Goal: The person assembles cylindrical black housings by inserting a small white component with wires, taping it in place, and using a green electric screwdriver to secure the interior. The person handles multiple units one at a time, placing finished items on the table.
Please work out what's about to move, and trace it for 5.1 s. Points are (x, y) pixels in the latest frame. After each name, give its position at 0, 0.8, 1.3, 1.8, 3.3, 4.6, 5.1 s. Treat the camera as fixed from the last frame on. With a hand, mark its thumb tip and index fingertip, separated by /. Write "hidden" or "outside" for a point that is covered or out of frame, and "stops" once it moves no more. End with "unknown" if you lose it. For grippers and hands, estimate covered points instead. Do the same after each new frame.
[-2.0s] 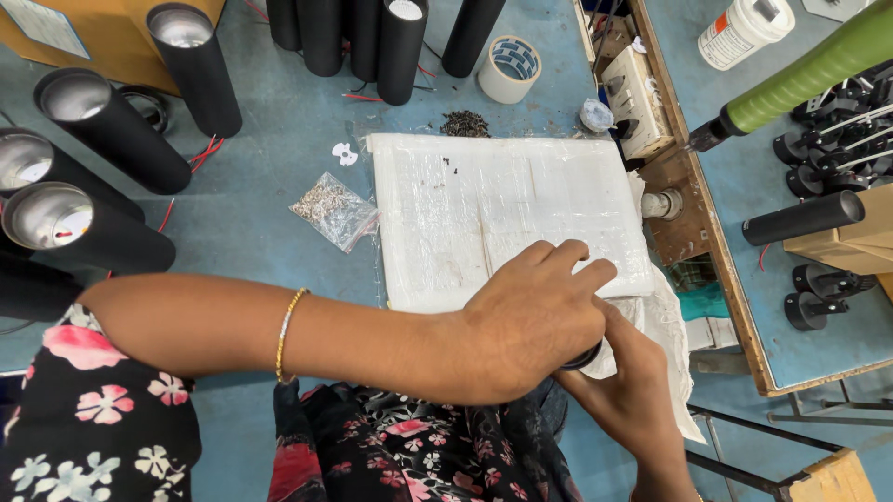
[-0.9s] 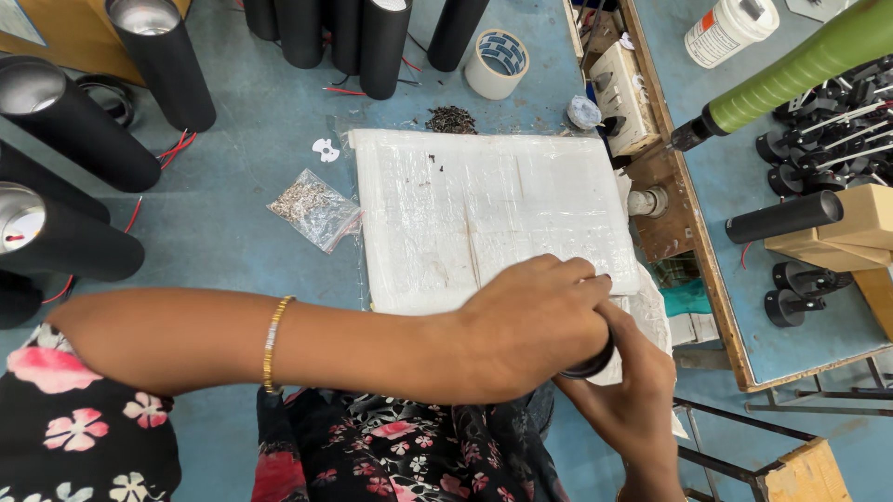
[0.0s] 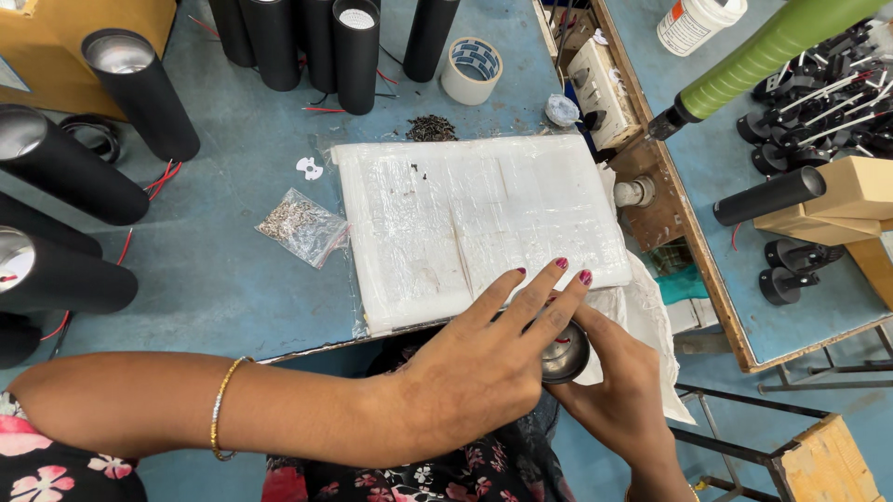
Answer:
black cylindrical housing with wires: (562, 353) (562, 355) (545, 388) (560, 390) (575, 358) (522, 337) (474, 328)
left hand: (518, 382)/(526, 334) (514, 389)/(523, 362) (529, 372)/(540, 350) (527, 374)/(554, 342) (543, 434)/(540, 351) (496, 366)/(502, 260) (464, 353)/(482, 297)
right hand: (541, 364)/(567, 299) (537, 369)/(564, 305) (522, 383)/(550, 342) (530, 383)/(558, 342) (543, 379)/(578, 313) (502, 365)/(530, 301) (488, 369)/(485, 333)

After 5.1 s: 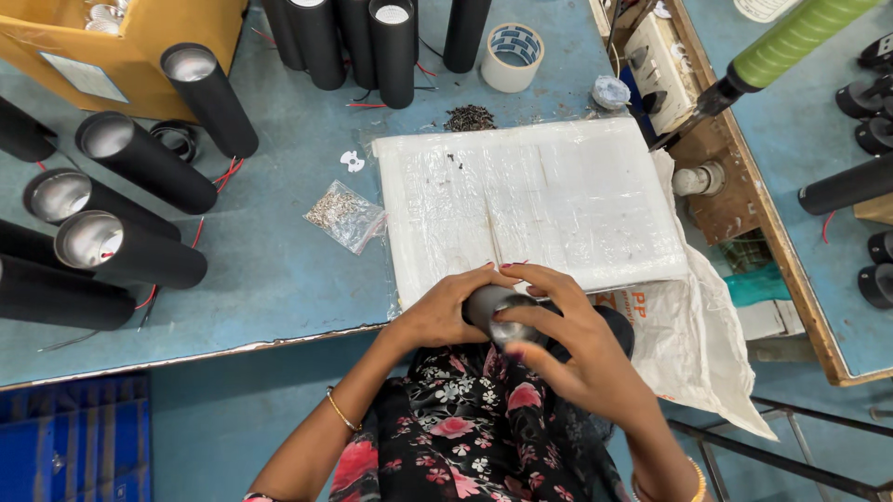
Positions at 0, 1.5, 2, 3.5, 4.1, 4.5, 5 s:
black cylindrical housing with wires: (505, 317) (500, 320) (499, 318) (507, 326) (502, 281) (503, 286) (499, 300)
small white plastic component: (352, 160) (352, 160) (352, 160) (352, 160) (352, 160) (385, 151) (506, 283)
left hand: (494, 341)/(514, 286) (494, 347)/(512, 292) (497, 346)/(514, 292) (502, 346)/(515, 293) (512, 313)/(501, 261) (510, 315)/(502, 266) (502, 328)/(501, 274)
right hand: (509, 356)/(507, 319) (508, 322)/(511, 318) (511, 323)/(515, 318) (515, 384)/(514, 321) (370, 177)/(349, 145) (387, 174)/(383, 144) (511, 309)/(500, 273)

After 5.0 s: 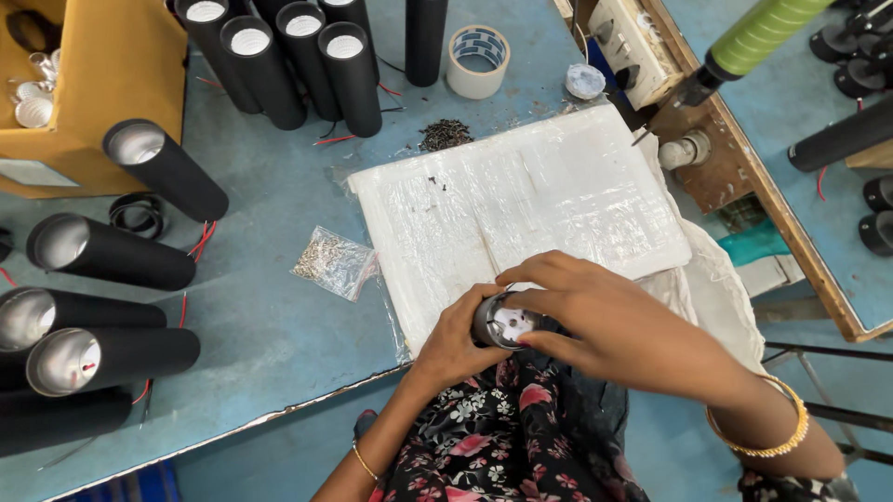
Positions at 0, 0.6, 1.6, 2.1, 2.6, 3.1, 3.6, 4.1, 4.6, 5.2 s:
black cylindrical housing with wires: (504, 321) (477, 329) (503, 332) (503, 335) (502, 336) (502, 336) (507, 331) (520, 327) stops
left hand: (512, 349)/(501, 293) (508, 351)/(493, 295) (507, 388)/(499, 346) (507, 379)/(499, 334) (506, 384)/(498, 345) (504, 379)/(492, 346) (504, 359)/(494, 335) (493, 360)/(491, 342) (493, 360)/(493, 348) (503, 359)/(500, 344)
right hand: (522, 348)/(503, 309) (529, 351)/(517, 326) (485, 358)/(484, 294) (483, 362)/(479, 297) (483, 360)/(478, 298) (480, 366)/(475, 299) (482, 363)/(481, 296) (499, 246)/(485, 219) (448, 202)/(449, 198) (646, 147)/(640, 143)

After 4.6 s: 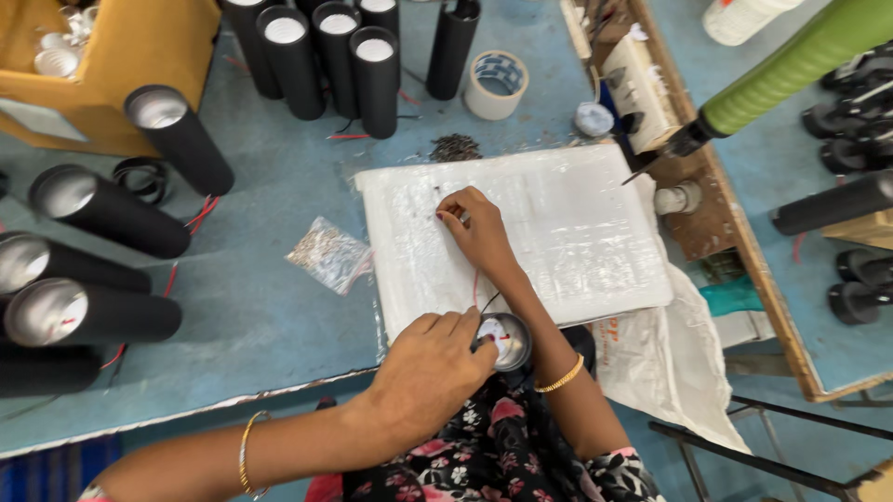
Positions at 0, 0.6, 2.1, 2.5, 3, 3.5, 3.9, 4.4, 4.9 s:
black cylindrical housing with wires: (504, 342) (504, 341) (508, 341) (509, 342) (513, 343) (511, 339) (511, 334) (508, 331) (499, 318)
green electric screwdriver: (788, 77) (788, 77) (788, 77) (852, 49) (755, 291) (690, 315) (683, 272) (680, 253) hidden
left hand: (470, 371)/(471, 360) (480, 372)/(479, 357) (474, 370)/(477, 357) (474, 369)/(480, 359) (476, 372)/(482, 359) (475, 371)/(481, 358) (488, 370)/(484, 353) (494, 371)/(488, 349) (492, 358)/(483, 332)
right hand: (446, 213)/(448, 210) (641, 190)/(635, 185) (735, 174)/(730, 142) outside/(857, 37) outside (853, 315)/(713, 281) (820, 305)/(662, 268) (821, 301)/(632, 262) outside/(715, 191)

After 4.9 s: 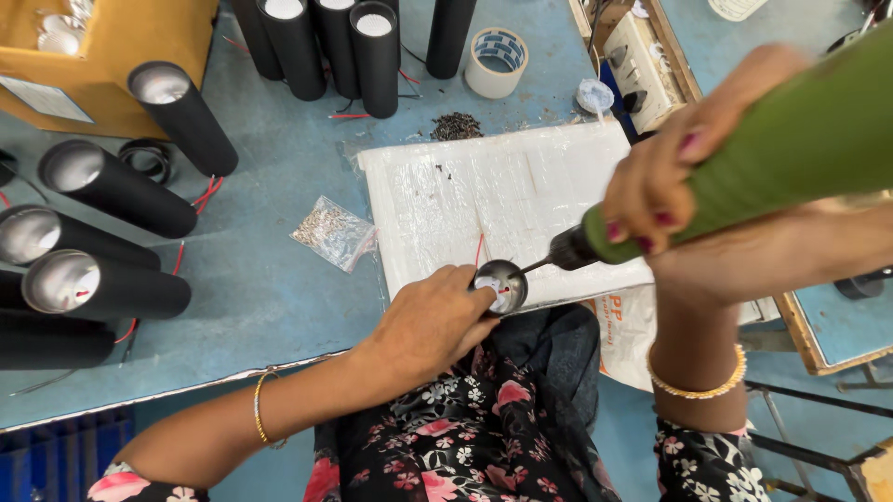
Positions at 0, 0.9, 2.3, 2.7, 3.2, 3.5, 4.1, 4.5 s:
black cylindrical housing with wires: (498, 289) (485, 267) (485, 267) (485, 267) (485, 267) (485, 267) (485, 267) (502, 309)
small white plastic component: (490, 290) (491, 261) (491, 261) (491, 261) (491, 261) (491, 261) (491, 261) (499, 318)
green electric screwdriver: (760, 160) (784, 241) (738, 284) (721, 280) (718, 276) (721, 276) (721, 295) (764, 300)
left hand: (491, 328)/(483, 303) (454, 265)/(447, 207) (489, 350)/(481, 324) (492, 351)/(487, 320) (495, 352)/(496, 314) (502, 355)/(500, 321) (477, 303)/(467, 188) (510, 348)/(501, 294)
right hand: outside/(704, 142) (891, 210)/(796, 210) (846, 260)/(781, 239) (865, 255)/(758, 232) (879, 273)/(733, 232) (875, 280)/(734, 233) (837, 259)/(793, 239) (825, 313)/(829, 337)

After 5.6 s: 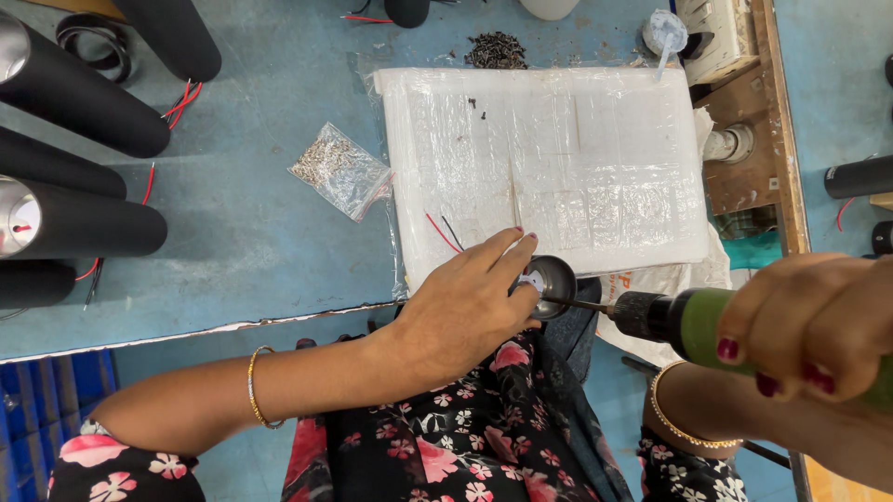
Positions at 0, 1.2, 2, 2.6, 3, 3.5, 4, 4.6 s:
green electric screwdriver: (760, 335) (776, 345) (779, 358) (797, 333) (817, 302) (823, 274) (855, 259) outside
left hand: (527, 331)/(522, 290) (532, 327)/(525, 293) (543, 328)/(558, 264) (539, 329)/(557, 265) (536, 325)/(554, 262) (531, 324)/(547, 261) (532, 321)/(550, 262) (546, 300)/(548, 253)
right hand: (795, 381)/(852, 382) (858, 358)/(810, 324) (728, 366)/(751, 358) (859, 374)/(861, 309) outside/(789, 286) outside/(737, 246) outside/(714, 223) (711, 208)/(722, 194)

